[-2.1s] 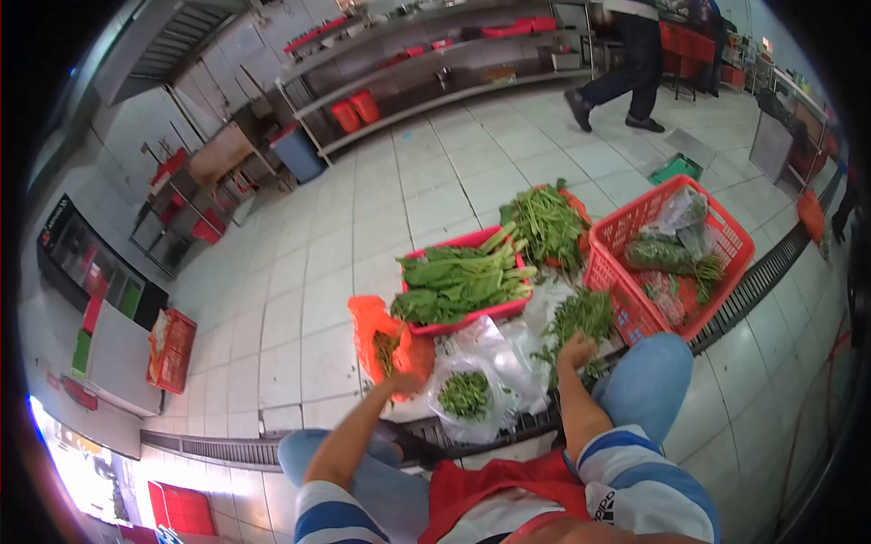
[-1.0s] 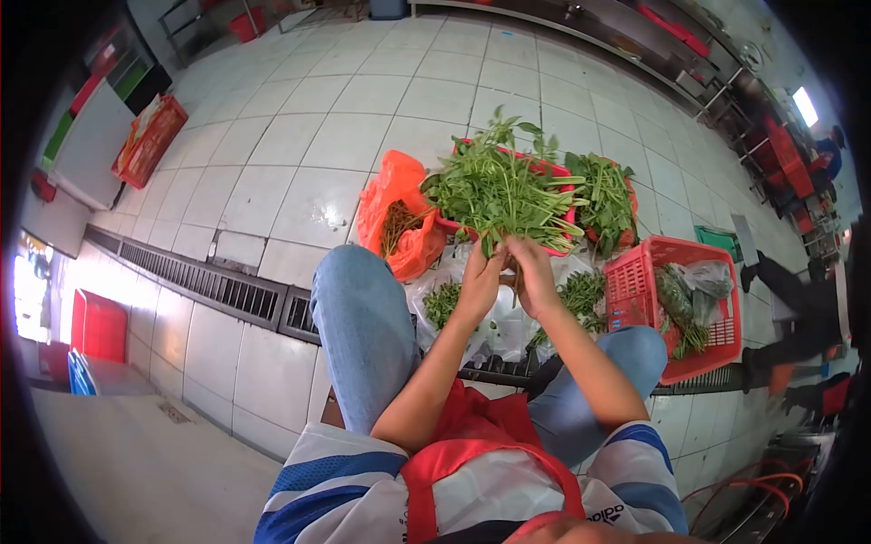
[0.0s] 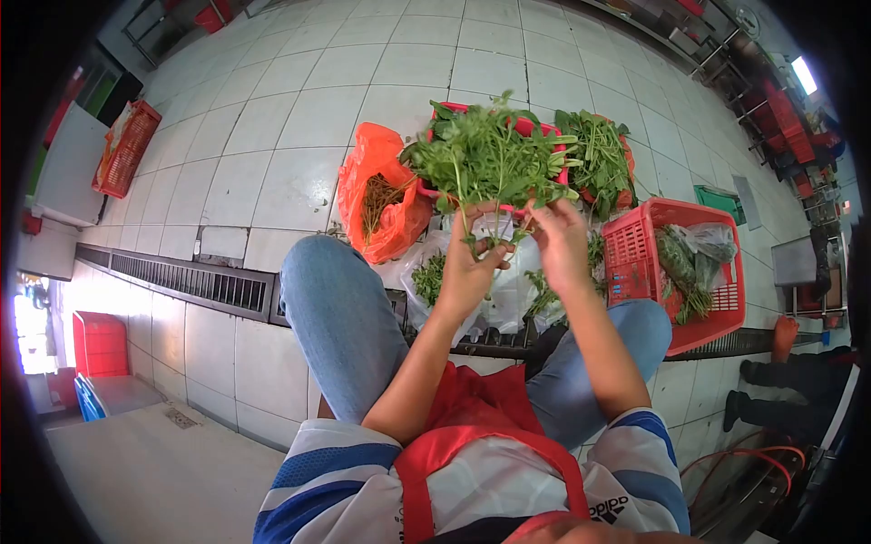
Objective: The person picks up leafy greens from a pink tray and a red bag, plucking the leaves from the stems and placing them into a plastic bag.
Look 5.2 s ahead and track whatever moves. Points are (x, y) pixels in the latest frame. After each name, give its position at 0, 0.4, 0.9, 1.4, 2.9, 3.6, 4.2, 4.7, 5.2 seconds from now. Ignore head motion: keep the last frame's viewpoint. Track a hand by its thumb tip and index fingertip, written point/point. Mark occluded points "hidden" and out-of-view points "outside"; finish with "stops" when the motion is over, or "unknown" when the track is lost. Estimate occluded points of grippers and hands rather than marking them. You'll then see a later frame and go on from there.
bunch of leafy green stems: (485, 166) (461, 155) (465, 149) (495, 170) (470, 155) (478, 156) (472, 157) (439, 153) (498, 187)
left hand: (504, 250)/(487, 205) (469, 233)/(462, 199) (460, 237)/(472, 217) (479, 262)/(497, 246) (496, 242)/(486, 241) (505, 253)/(498, 246) (497, 248)/(485, 246) (475, 244)/(469, 248) (494, 245)/(495, 237)
right hand: (537, 204)/(531, 199) (534, 254)/(526, 237) (539, 203)/(533, 204) (532, 196)/(548, 185) (590, 186)/(604, 160) (566, 211)/(565, 201) (549, 213)/(550, 211) (513, 207)/(496, 194) (514, 227)/(508, 206)

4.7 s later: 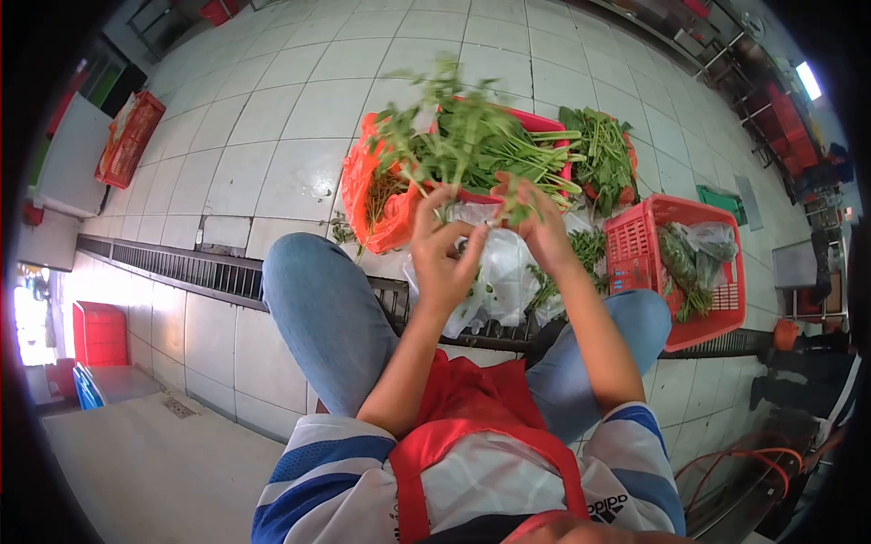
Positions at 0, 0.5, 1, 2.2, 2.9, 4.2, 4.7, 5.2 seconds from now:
bunch of leafy green stems: (446, 139) (504, 174) (471, 152) (439, 146) (456, 145) (479, 167) (483, 180) (492, 177)
left hand: (481, 228)/(475, 232) (498, 231)/(500, 223) (482, 224)/(488, 215) (468, 224)/(475, 216) (478, 234)/(488, 228) (480, 228)/(484, 218) (477, 228)/(482, 229) (487, 232)/(483, 227)
right hand: (518, 194)/(502, 181) (519, 212)/(513, 192) (570, 203)/(571, 197) (536, 214)/(538, 205) (514, 219)/(513, 212) (505, 213)/(532, 194) (560, 183)/(576, 179) (576, 182)/(582, 176)

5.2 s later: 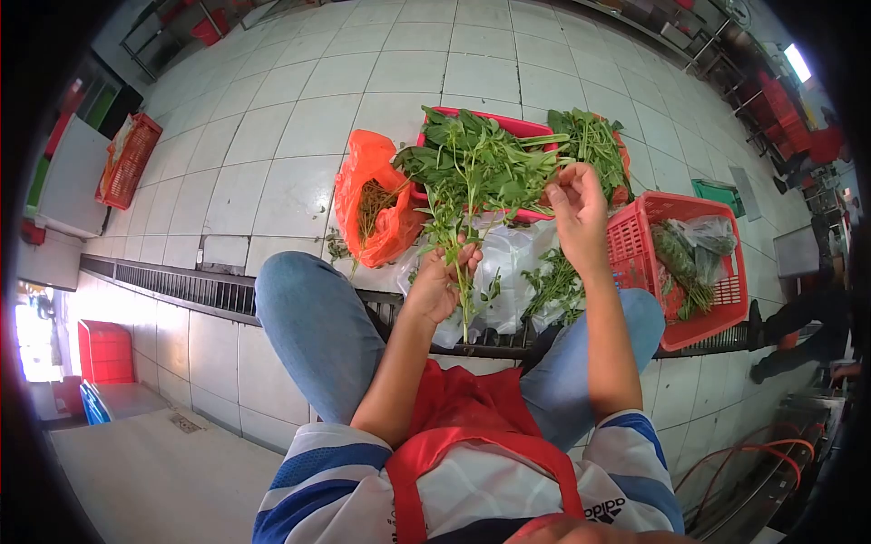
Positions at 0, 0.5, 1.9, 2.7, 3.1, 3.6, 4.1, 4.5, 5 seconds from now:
bunch of leafy green stems: (468, 188) (471, 190) (468, 189) (405, 176) (441, 176) (439, 188) (414, 178) (417, 180) (434, 183)
left hand: (465, 243)/(463, 238) (469, 252)/(464, 238) (471, 251)/(458, 239) (428, 234)/(427, 229) (434, 241)/(442, 226) (451, 235)/(450, 225) (449, 242)/(436, 242) (450, 243)/(438, 240) (456, 246)/(442, 242)
right hand: (552, 186)/(558, 179) (611, 189)/(612, 180) (502, 257)/(491, 240) (463, 248)/(462, 249) (492, 206)/(499, 196) (496, 230)/(509, 208) (506, 219)/(504, 211) (502, 224)/(504, 217) (489, 238)/(486, 230)

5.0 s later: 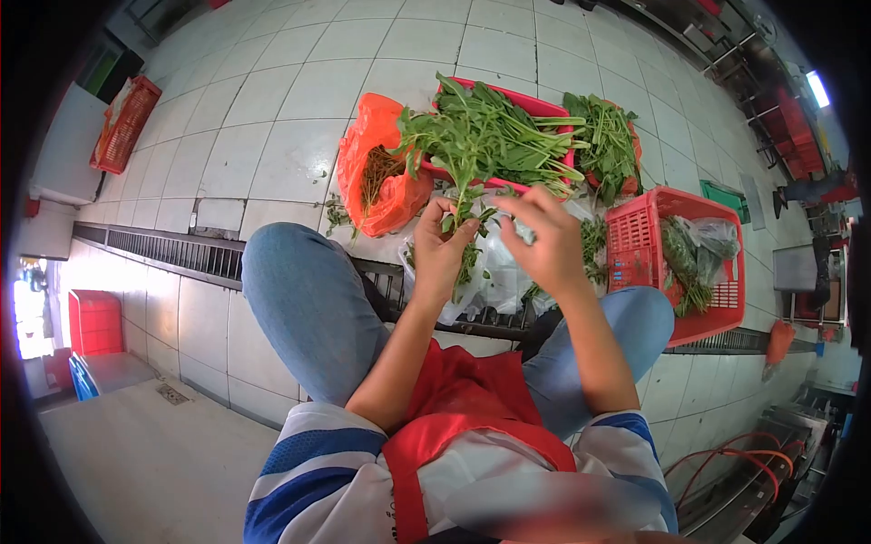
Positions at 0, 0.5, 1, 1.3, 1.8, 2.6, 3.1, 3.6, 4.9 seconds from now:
bunch of leafy green stems: (457, 152) (467, 153) (459, 154) (439, 145) (407, 145) (450, 145) (454, 150) (454, 149) (387, 154)
left hand: (475, 221)/(461, 216) (481, 226)/(466, 219) (474, 222)/(475, 218) (477, 221)/(472, 216) (477, 217)/(465, 214) (496, 234)/(485, 224) (491, 234)/(483, 223) (488, 232)/(477, 218) (431, 223)/(420, 210)
right hand: (514, 216)/(512, 207) (498, 224)/(500, 215) (502, 205)/(521, 189) (507, 203)/(521, 182) (521, 199)/(524, 179) (566, 189)/(572, 176) (532, 218)/(532, 210) (525, 221)/(527, 213) (470, 228)/(475, 227)

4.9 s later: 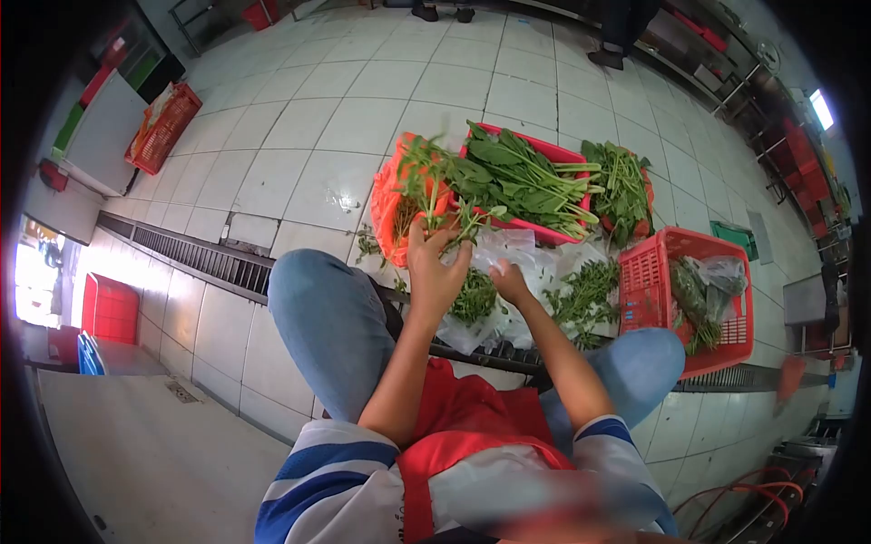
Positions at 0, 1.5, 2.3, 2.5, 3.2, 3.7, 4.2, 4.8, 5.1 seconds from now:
bunch of leafy green stems: (430, 184) (449, 182) (446, 175) (468, 185) (484, 190) (499, 197) (490, 191) (491, 201) (490, 201)
left hand: (464, 245)/(454, 234) (454, 255)/(466, 228) (445, 256)/(453, 234) (447, 257)/(450, 232) (456, 237)/(452, 224) (460, 240)/(460, 227) (453, 234)/(460, 226) (462, 244)/(466, 249) (461, 244)/(462, 250)
right hand: (493, 261)/(497, 261) (481, 261)/(486, 257) (519, 232)/(516, 228) (499, 221)/(501, 219) (500, 231)/(498, 219) (549, 216)/(548, 214) (535, 207)/(533, 193) (544, 207)/(541, 192) (543, 211)/(554, 183)

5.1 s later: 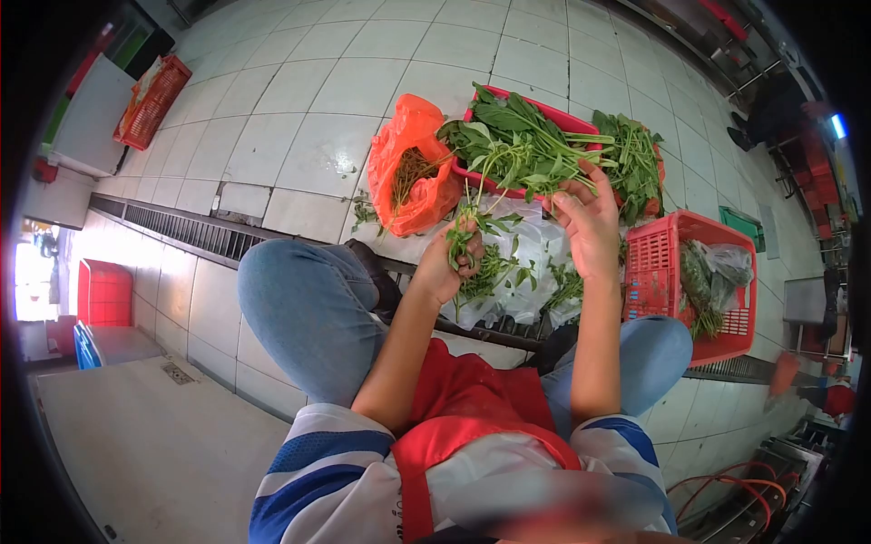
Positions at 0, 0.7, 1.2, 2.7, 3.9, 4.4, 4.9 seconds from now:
bunch of leafy green stems: (504, 177) (502, 179) (516, 189) (522, 177) (542, 193) (527, 182) (540, 190)
left hand: (468, 222)/(469, 230) (471, 222)/(476, 227) (484, 228)/(488, 236) (473, 220)/(476, 226) (484, 232)/(486, 226) (466, 225)/(471, 205) (480, 229)/(479, 213)
right hand: (565, 193)/(577, 161) (612, 192)/(621, 175) (521, 224)/(521, 216) (559, 203)/(570, 177) (550, 214)/(548, 211) (556, 207)/(556, 204) (538, 208)/(540, 204)

